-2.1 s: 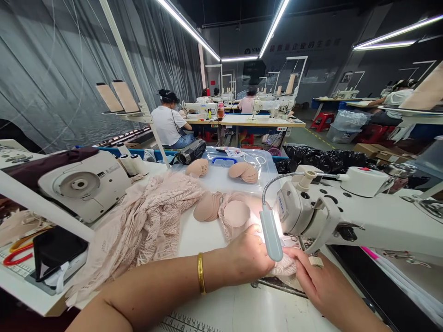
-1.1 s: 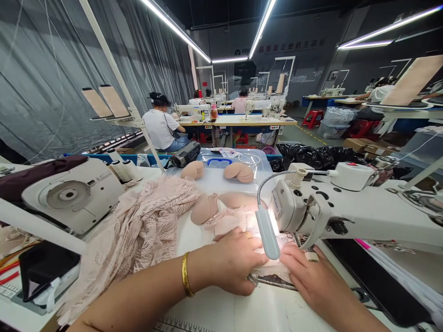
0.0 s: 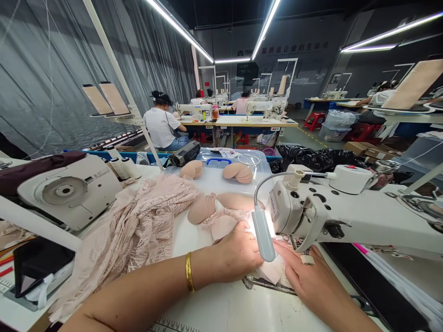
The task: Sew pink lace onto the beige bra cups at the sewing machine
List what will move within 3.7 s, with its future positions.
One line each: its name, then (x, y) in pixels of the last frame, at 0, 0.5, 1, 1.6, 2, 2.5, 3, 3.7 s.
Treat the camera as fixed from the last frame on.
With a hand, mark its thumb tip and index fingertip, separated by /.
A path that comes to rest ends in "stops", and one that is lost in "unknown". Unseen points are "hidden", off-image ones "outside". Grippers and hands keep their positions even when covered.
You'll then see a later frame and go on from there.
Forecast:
beige bra cups with pink lace: (235, 225) (235, 225) (234, 225) (234, 225) (234, 224) (233, 227) (230, 217) (240, 227)
right hand: (290, 261)/(272, 243) (290, 263)/(271, 244) (292, 261)/(279, 255) (296, 259)/(290, 263) (292, 268)/(279, 264) (289, 275)/(273, 273) (281, 266)/(281, 276) (284, 268)/(275, 267)

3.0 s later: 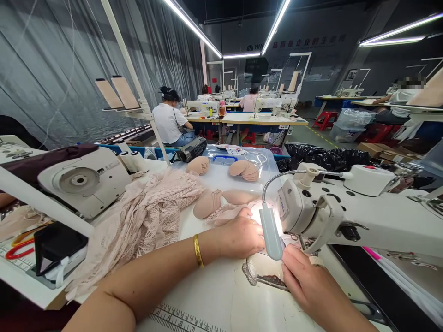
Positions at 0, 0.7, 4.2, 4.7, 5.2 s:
beige bra cups with pink lace: (235, 214) (245, 223) hidden hidden hidden
black-handled scissors: hidden hidden hidden (258, 304) (326, 308)
left hand: (257, 240)/(253, 249) (257, 254)/(258, 259) (236, 292)/(234, 256) outside/(270, 259) (209, 247)/(219, 231)
right hand: (285, 265)/(286, 275) (289, 267)/(279, 266) unknown

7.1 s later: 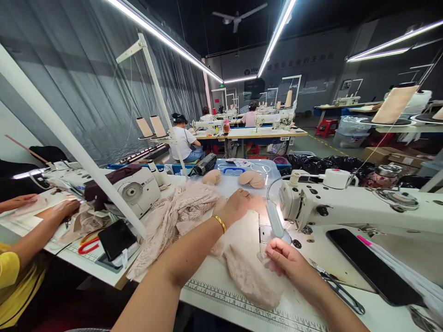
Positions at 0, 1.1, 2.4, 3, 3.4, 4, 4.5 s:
pink lace piece: (249, 277) (249, 291) (253, 218) (253, 217) (253, 212) stops
beige bra cup: (253, 203) (255, 267) (275, 250) (277, 251) (275, 240) stops
left hand: (252, 201)/(251, 202) (263, 253)/(254, 248) (266, 248)/(261, 253) (274, 252)/(267, 254) (274, 241)/(268, 242) (274, 236)/(270, 240) (269, 234)/(266, 241)
right hand: (265, 245)/(269, 257) (265, 261)/(266, 269) (294, 256)/(278, 254) (294, 256)/(279, 255) (295, 251)/(284, 252) (296, 250)/(290, 258) (295, 250)/(288, 257)

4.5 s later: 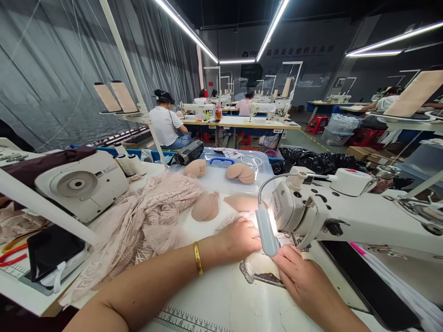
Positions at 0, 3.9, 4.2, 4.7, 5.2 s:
pink lace piece: (237, 221) outside (260, 314) (278, 310) (282, 306)
beige bra cup: (263, 245) hidden (264, 297) (275, 288) (277, 282)
left hand: (255, 240)/(251, 248) outside (244, 295)/(248, 304) (255, 298)/(257, 299) (260, 291)/(256, 295)
right hand: (283, 262)/(275, 269) (273, 312)/(265, 303) (280, 260)/(272, 269) (286, 265)/(275, 271) unknown

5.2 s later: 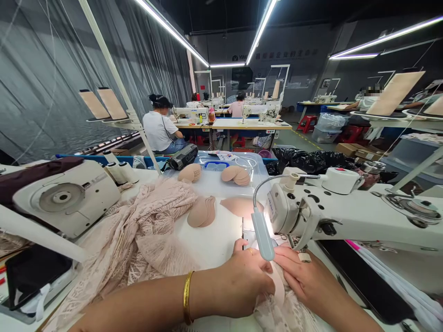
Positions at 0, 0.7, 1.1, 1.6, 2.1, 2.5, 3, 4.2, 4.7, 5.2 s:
pink lace piece: (284, 312) (282, 311) (278, 302) (274, 294) (273, 280) (273, 278) (261, 261) stops
beige bra cup: (277, 286) (274, 283) (268, 272) (266, 266) hidden hidden hidden (273, 272) stops
left hand: (261, 297)/(257, 302) (259, 295)/(254, 300) (244, 275)/(245, 279) unknown

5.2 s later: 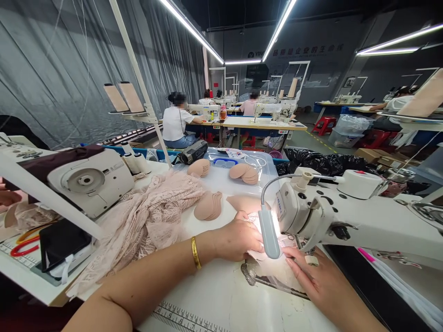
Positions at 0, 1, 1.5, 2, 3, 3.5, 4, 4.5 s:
pink lace piece: (264, 255) (264, 253) (266, 251) (261, 235) (263, 228) (235, 238) stops
beige bra cup: (276, 267) (277, 267) (277, 266) (269, 260) (259, 221) (249, 233) stops
pink lace piece: hidden hidden hidden hidden hidden hidden (189, 282) outside
left hand: (246, 245)/(250, 253) (248, 249)/(254, 254) (252, 254)/(252, 255) (258, 274)/(253, 270) (257, 246)/(253, 250) (211, 291)/(220, 274) (174, 264)/(179, 264) outside/(185, 308)
right hand: (291, 261)/(287, 269) (294, 256)/(289, 259) (291, 263)/(288, 267) (282, 277)/(277, 283) (283, 264)/(272, 254) unknown

